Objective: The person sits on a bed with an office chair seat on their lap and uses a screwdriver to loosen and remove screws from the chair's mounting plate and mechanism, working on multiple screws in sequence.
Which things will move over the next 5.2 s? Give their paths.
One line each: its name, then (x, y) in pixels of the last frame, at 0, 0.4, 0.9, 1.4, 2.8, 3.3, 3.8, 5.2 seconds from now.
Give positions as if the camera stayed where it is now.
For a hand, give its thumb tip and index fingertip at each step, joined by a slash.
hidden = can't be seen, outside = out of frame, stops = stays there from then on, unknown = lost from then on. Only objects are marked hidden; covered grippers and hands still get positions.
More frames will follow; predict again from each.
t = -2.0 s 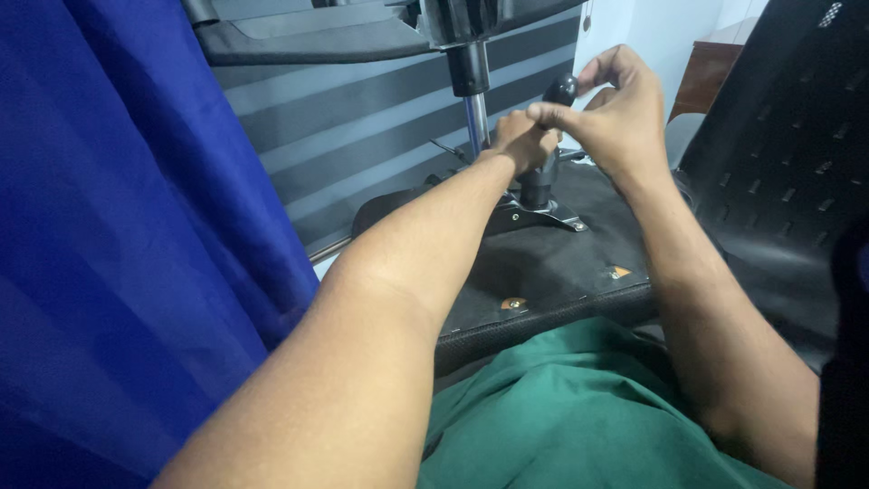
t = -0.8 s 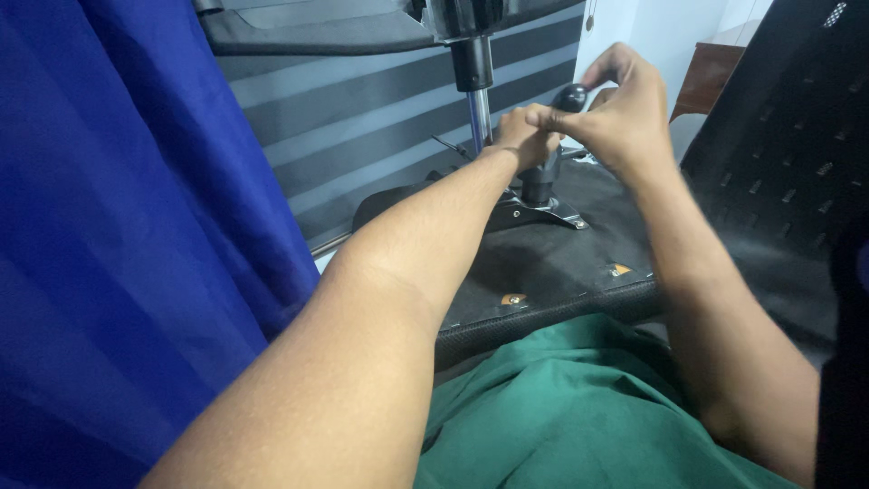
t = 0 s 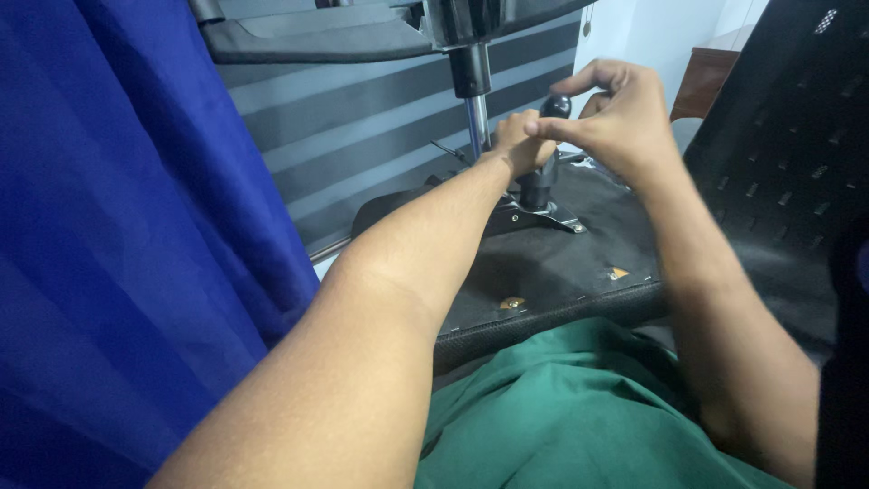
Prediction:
black-handled screwdriver: (553, 114) (565, 103) (569, 104) (566, 107) (571, 105) (577, 107) (611, 87) (634, 159)
left hand: (556, 138)/(541, 128) (562, 135)/(555, 133) (546, 138)/(556, 141) (550, 139)/(557, 142) (551, 141)/(552, 139) (546, 136)/(552, 140) (557, 142)/(539, 143) (590, 208)/(597, 200)
right hand: (534, 125)/(560, 94) (549, 112)/(584, 88) (558, 91)/(609, 78) (551, 103)/(590, 35) (539, 104)/(595, 73) (558, 92)/(606, 86) (614, 66)/(625, 60) (630, 138)/(644, 117)

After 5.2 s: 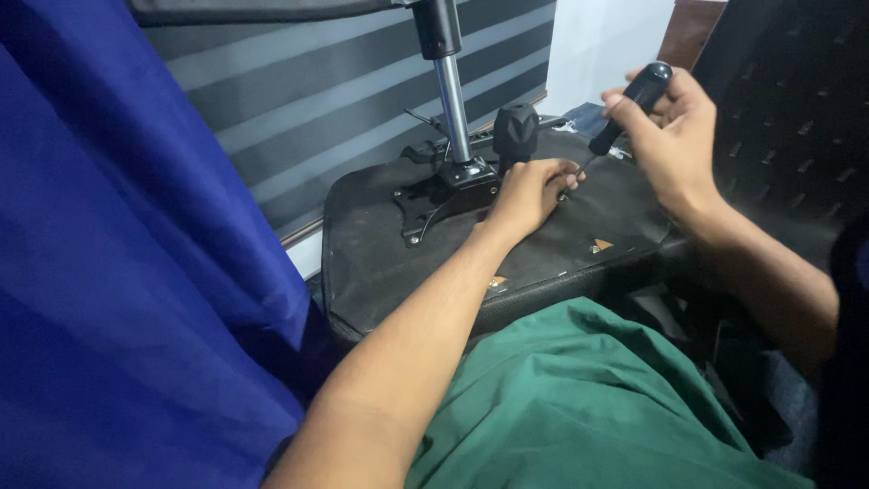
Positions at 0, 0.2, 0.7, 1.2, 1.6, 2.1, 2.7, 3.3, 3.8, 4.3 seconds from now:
black-handled screwdriver: (618, 122) (613, 121) (599, 137) (603, 149) (610, 143) (592, 152) (605, 159) (613, 161) stops
left hand: (572, 177)/(580, 168) (572, 178)/(578, 173) (577, 182)/(575, 183) (580, 184)/(574, 184) (573, 186)/(575, 185) (569, 191)/(579, 186) stops
right hand: (614, 99)/(629, 75) (626, 112)/(627, 78) (604, 138)/(604, 97) (605, 166)/(604, 133) (608, 151)/(603, 119) (600, 173)/(585, 133) (611, 171)/(615, 141) (613, 167)/(618, 121) (602, 159)/(603, 120) (593, 168)/(594, 129)

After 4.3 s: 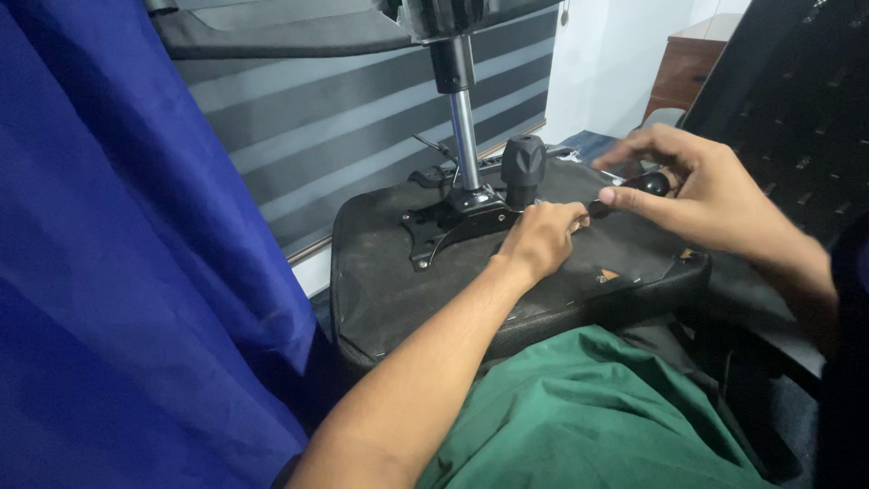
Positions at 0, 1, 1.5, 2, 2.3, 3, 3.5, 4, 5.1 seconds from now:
black-handled screwdriver: (621, 196) (613, 188) (605, 196) (611, 185) (619, 189) (603, 193) (600, 214) (611, 200) (603, 213)
right hand: (603, 200)/(603, 164) (621, 192)/(643, 170) (615, 199)/(601, 184) (627, 182)/(599, 161) (616, 175)/(631, 164) (619, 195)/(613, 181) (614, 226)/(602, 219) (624, 197)/(622, 193) (621, 205)/(620, 200)

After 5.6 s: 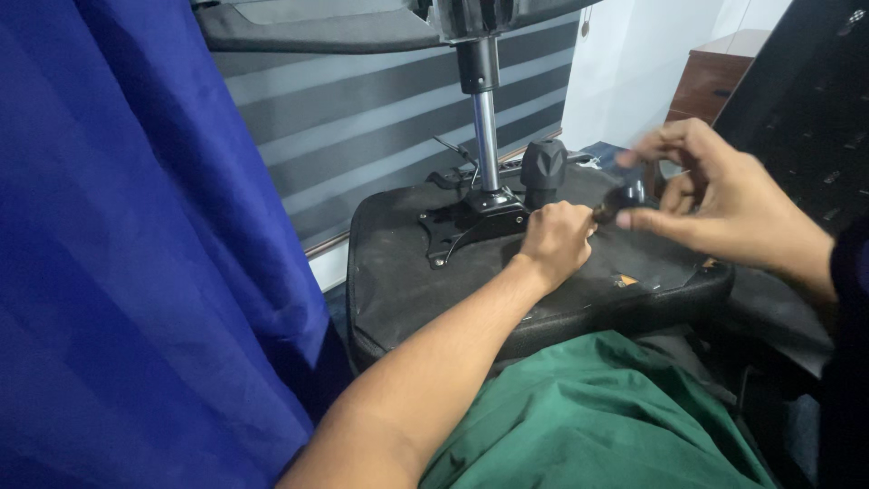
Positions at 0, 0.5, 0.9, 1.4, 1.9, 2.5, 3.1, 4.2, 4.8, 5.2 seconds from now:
black-handled screwdriver: (618, 202) (630, 206) (632, 209) (617, 211) (632, 215) (622, 216) (626, 210) (624, 211) (631, 209) (628, 220)
right hand: (632, 223)/(640, 159) (626, 228)/(628, 181) (641, 227)/(671, 200) (628, 238)/(629, 170) (627, 230)/(651, 192) (636, 248)/(609, 188) (637, 231)/(615, 200) (644, 240)/(621, 206) (631, 233)/(652, 198) (626, 248)/(618, 211)

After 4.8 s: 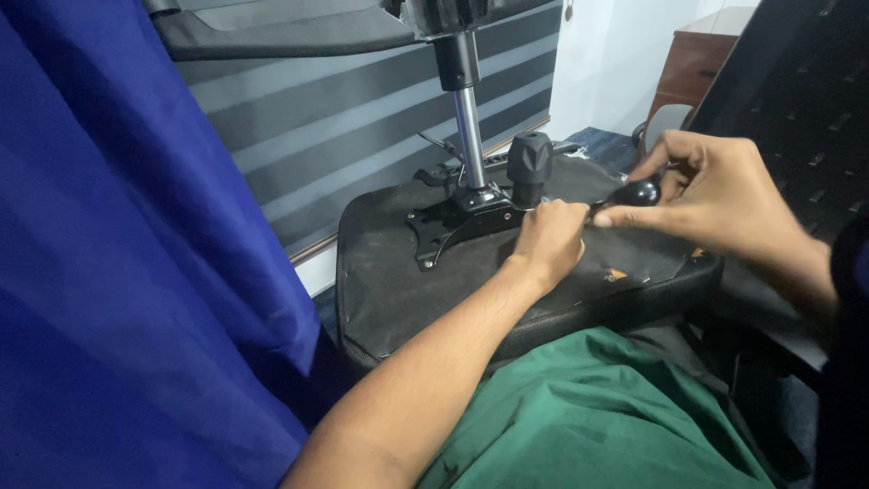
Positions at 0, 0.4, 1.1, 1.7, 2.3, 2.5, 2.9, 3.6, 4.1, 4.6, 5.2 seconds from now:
right hand: (621, 225)/(641, 188) (615, 241)/(606, 203) (624, 200)/(649, 181) (624, 215)/(650, 180) (638, 204)/(649, 171) (627, 209)/(613, 201) (642, 211)/(652, 182) (623, 202)/(651, 168) (642, 211)/(640, 173) (644, 236)/(617, 215) (644, 233)/(634, 209)

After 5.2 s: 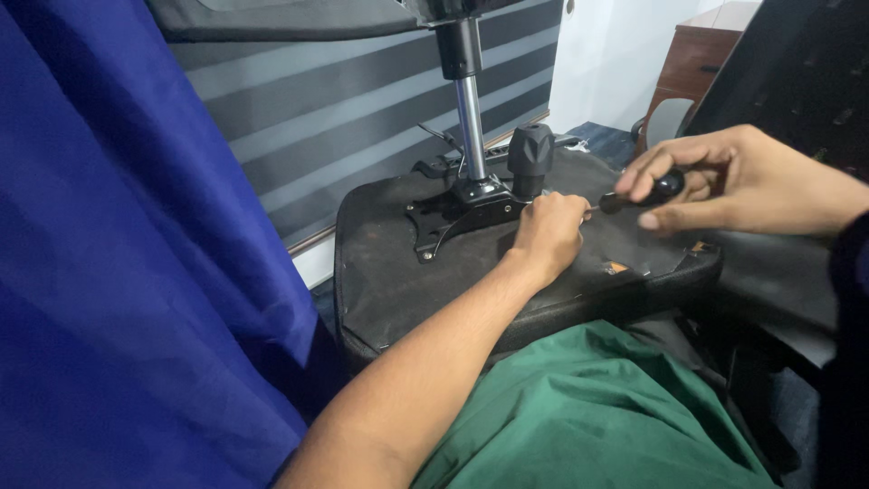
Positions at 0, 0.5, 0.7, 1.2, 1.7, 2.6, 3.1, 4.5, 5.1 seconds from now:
black-handled screwdriver: (635, 194) (635, 183) (629, 192) (633, 175) (634, 186) (631, 160) (628, 169) (627, 175) (628, 177)
left hand: (572, 219)/(585, 215) (571, 225)/(584, 214) (573, 219)/(586, 212) (573, 218)/(579, 216) (585, 212)/(578, 212) (577, 216)/(582, 202) (571, 216)/(574, 216) (578, 206)/(574, 206) (579, 212)/(580, 196)
right hand: (648, 228)/(638, 204) (630, 196)/(617, 169) (644, 219)/(619, 187) (625, 172)/(654, 144) (632, 157)/(669, 171) (636, 156)/(634, 124) (630, 160)/(662, 144) (624, 169)/(655, 153) (622, 185)/(634, 153)

